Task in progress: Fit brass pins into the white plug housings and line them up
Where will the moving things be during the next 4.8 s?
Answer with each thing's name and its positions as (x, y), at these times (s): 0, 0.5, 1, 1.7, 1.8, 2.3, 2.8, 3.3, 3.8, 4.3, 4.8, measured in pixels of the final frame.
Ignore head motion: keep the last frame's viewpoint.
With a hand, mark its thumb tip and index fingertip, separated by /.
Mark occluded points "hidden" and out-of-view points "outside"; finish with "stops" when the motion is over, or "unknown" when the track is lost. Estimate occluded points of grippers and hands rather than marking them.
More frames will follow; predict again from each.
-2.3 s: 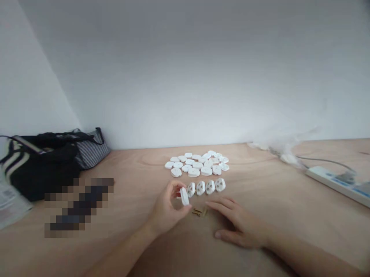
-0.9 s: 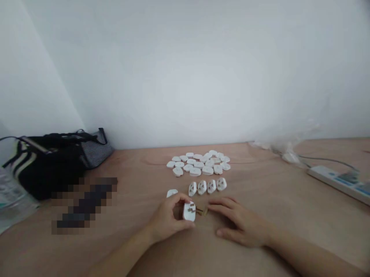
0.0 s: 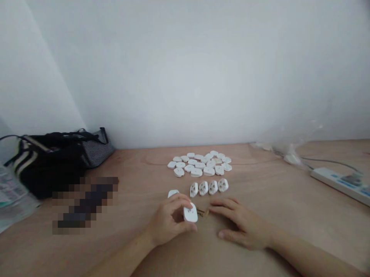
white plug housing: (190, 213) (190, 209) (181, 192) stops
white plug housing: (194, 189) (194, 189) (194, 189) (194, 189) (194, 189) (194, 189) (213, 195) (220, 207) (216, 205) (218, 207) (220, 201)
left hand: (197, 229)/(192, 210) (196, 224)/(189, 214) (186, 200)/(182, 187) (192, 205)/(188, 182) (189, 206)/(186, 181) (184, 198)/(186, 184) (191, 258)/(196, 207) (193, 249)/(199, 208) (187, 214)/(190, 194) (181, 209)/(185, 194) (183, 208)/(186, 200)
right hand: (223, 239)/(209, 211) (223, 240)/(209, 211) (224, 239)/(210, 210) (223, 240)/(210, 210) (223, 234)/(210, 208) (193, 199)/(190, 183) (214, 203)/(213, 187) (221, 218)/(216, 203) (217, 218)/(212, 198) (219, 221)/(212, 202) (223, 211)/(215, 193)

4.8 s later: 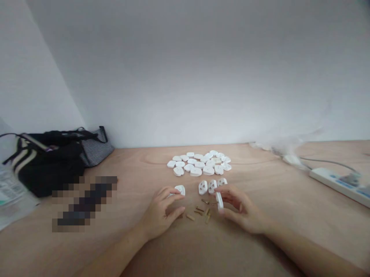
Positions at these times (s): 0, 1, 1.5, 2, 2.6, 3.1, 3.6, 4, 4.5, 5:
white plug housing: (219, 201) (212, 204) (204, 204) (193, 189) stops
white plug housing: (203, 187) (203, 187) (203, 187) (203, 187) (204, 186) (203, 204) (207, 209) (198, 190) (201, 189) (204, 189)
left hand: (182, 207)/(185, 200) (204, 217)/(206, 196) (204, 214)/(207, 196) (193, 200)/(195, 182) (206, 200)/(212, 179) (205, 217)/(204, 199) (211, 225)/(205, 197) (201, 199)/(200, 183) unknown
right hand: (222, 211)/(215, 193) (214, 214)/(210, 198) (214, 217)/(208, 199) (219, 214)/(212, 203) (223, 219)/(222, 220) (225, 217)/(222, 216) (219, 229)/(205, 204) (221, 214)/(214, 205) (219, 190)/(216, 180) (213, 191)/(211, 177)

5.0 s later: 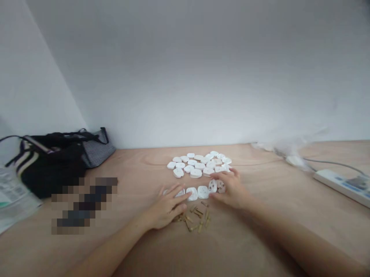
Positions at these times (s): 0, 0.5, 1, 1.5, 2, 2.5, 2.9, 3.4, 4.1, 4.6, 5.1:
white plug housing: (213, 186) (221, 202) (222, 213) (223, 195) (209, 213) (216, 188) (224, 190) stops
white plug housing: (221, 186) (221, 186) (221, 186) (221, 186) (221, 186) (221, 186) (223, 186) (227, 187) (223, 214) (234, 189) (229, 189)
left hand: (186, 206)/(192, 194) (178, 205)/(186, 192) (181, 211)/(189, 201) (206, 234)/(213, 211) (205, 213)/(203, 217) (179, 219)/(176, 223) (181, 226)/(178, 227) (174, 204)/(178, 189) unknown
right hand: (213, 194)/(211, 179) (221, 214)/(214, 195) (223, 227)/(221, 211) (223, 204)/(217, 187) (210, 228)/(205, 206) (216, 194)/(216, 184) (219, 196)/(217, 179) (227, 192)/(228, 183) (226, 230)/(219, 208) (233, 196)/(228, 186) (231, 196)/(231, 187)

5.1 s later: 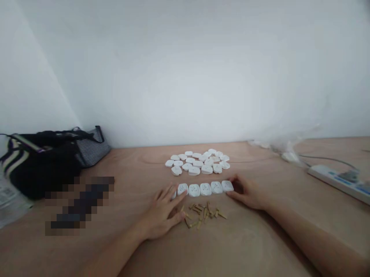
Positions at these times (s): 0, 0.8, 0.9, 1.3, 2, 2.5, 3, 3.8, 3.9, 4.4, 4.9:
white plug housing: (173, 192) (173, 192) (173, 192) (173, 192) (173, 192) (173, 192) (179, 192) (209, 207) (209, 207) (210, 211) (210, 212)
white plug housing: (227, 185) (235, 185) stops
left hand: (185, 214)/(187, 192) (201, 256)/(208, 210) (205, 258)/(211, 211) (213, 251)/(218, 208) (205, 250)/(212, 210) (184, 219)/(186, 193) (179, 198)/(178, 181) (184, 211)/(190, 207) (184, 211)/(193, 207) (182, 204)/(187, 205) (182, 200)/(186, 205)
right hand: (229, 192)/(229, 183) (226, 253)/(206, 209) (227, 253)/(207, 209) (232, 246)/(214, 204) (233, 246)/(214, 206) (228, 250)/(211, 210) (214, 220)/(208, 206) (210, 220)/(206, 202) (210, 219)/(207, 202) (212, 225)/(206, 206) (212, 226)/(206, 206)

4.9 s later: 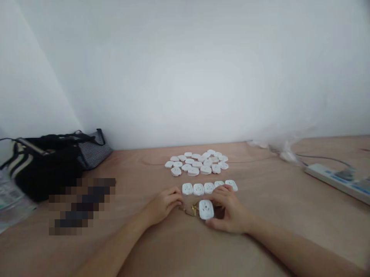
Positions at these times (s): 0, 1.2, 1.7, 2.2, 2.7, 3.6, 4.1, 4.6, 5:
white plug housing: (206, 209) (205, 213) (205, 212) (206, 213) (206, 214) (204, 217) (205, 214) (197, 208) (197, 210)
brass pin: (183, 205) (201, 212) (203, 212) (202, 213) (202, 214) (200, 217) (197, 211) (194, 205) (195, 211)
brass pin: hidden hidden hidden (187, 204) (200, 205) (202, 210) (203, 208) (197, 204) (196, 206)
left hand: (181, 199)/(185, 204) (200, 211)/(205, 214) (186, 206)/(189, 206) (185, 203)/(187, 207) (194, 204)/(200, 209) (199, 209)/(203, 212) (203, 219)/(201, 198) (200, 222)/(198, 197) (200, 226)/(199, 199)
right hand: (209, 223)/(204, 205) (208, 228)/(202, 208) (209, 228)/(203, 208) (209, 228)/(203, 208) (210, 230)/(203, 211) (208, 234)/(201, 210) (208, 232)/(201, 207) (213, 215)/(211, 203) (216, 210)/(214, 206)

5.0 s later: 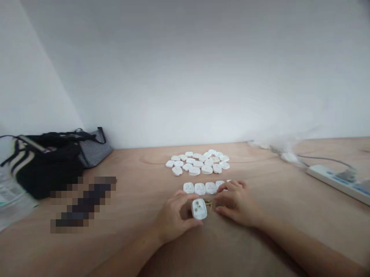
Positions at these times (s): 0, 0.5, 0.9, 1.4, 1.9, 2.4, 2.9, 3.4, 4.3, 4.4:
white plug housing: (199, 209) (200, 210) (202, 209) (204, 211) (204, 209) (200, 209) (175, 189) stops
white plug housing: (188, 188) (188, 188) (188, 188) (188, 188) (188, 188) (188, 188) (188, 188) (188, 188) (196, 205) (197, 206)
brass pin: (196, 210) (198, 211) (198, 210) (201, 212) (202, 210) (196, 210) (173, 191) hidden hidden hidden
brass pin: (198, 205) (199, 205) (199, 204) (202, 205) (204, 203) (198, 204) (174, 186) hidden hidden hidden
brass pin: hidden (211, 203) (210, 205) (208, 208) (208, 208) (203, 208) (176, 189) hidden hidden hidden
left hand: (201, 225)/(200, 198) (205, 227)/(204, 200) (206, 223)/(205, 202) (211, 228)/(208, 202) (210, 225)/(207, 200) (203, 222)/(205, 200) (176, 195)/(178, 183) (185, 197)/(186, 175) (198, 215)/(203, 197) (198, 217)/(203, 197)
right hand: (217, 209)/(215, 206) (218, 201)/(212, 202) (214, 204)/(211, 205) (209, 208)/(210, 212) (213, 205)/(206, 196) (208, 210)/(199, 202) (213, 206)/(209, 197) (221, 198)/(218, 196) (221, 198)/(224, 202) (220, 199)/(222, 202)

